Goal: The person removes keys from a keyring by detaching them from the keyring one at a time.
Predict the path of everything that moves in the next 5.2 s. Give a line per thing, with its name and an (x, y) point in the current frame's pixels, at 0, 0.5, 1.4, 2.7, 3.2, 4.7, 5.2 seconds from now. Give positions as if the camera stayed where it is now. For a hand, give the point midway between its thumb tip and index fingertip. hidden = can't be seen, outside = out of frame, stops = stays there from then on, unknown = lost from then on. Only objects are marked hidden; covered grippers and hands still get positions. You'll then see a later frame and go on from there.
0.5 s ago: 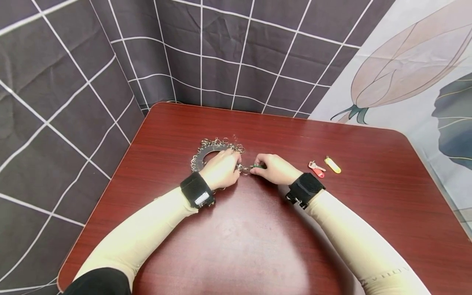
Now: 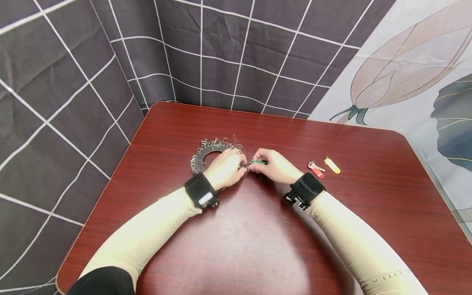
key with green tag: (257, 162) (256, 165) (251, 163) (254, 158) (254, 157) (246, 171) (252, 172)
left hand: (248, 168) (246, 164) (245, 159) (239, 160) (247, 161) (244, 158) (243, 158)

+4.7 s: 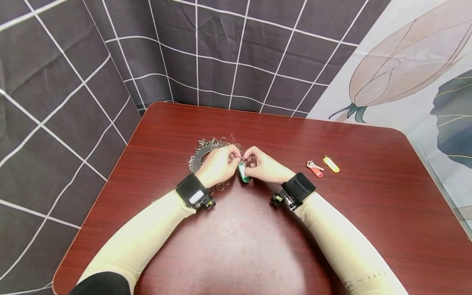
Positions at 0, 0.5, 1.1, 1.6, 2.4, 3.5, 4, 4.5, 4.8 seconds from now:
right hand: (248, 166) (245, 166) (246, 159) stops

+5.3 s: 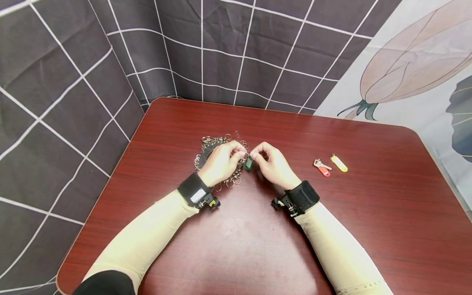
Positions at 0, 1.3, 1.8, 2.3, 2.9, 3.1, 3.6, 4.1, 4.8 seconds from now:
key with green tag: (249, 164) hidden (263, 158) (263, 157) (264, 157) (264, 157) (258, 159) (252, 160) (258, 159)

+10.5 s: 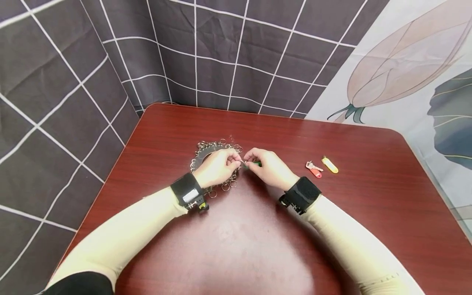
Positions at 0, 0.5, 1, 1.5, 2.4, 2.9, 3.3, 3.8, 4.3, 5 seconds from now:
key with green tag: (255, 163) (257, 162) (254, 163) (255, 161) (253, 165) (253, 164) (253, 162) (244, 165) stops

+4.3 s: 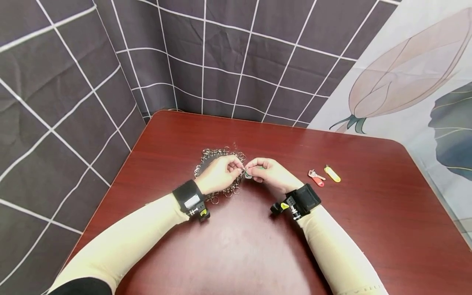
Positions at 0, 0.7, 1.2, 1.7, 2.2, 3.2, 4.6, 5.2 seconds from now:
key with green tag: (249, 174) (251, 173) (251, 171) (254, 169) (253, 170) (257, 169) (255, 167) (259, 164)
right hand: (249, 171) (251, 170) (251, 169) (251, 167) (252, 168) (252, 168) (251, 167) (255, 163)

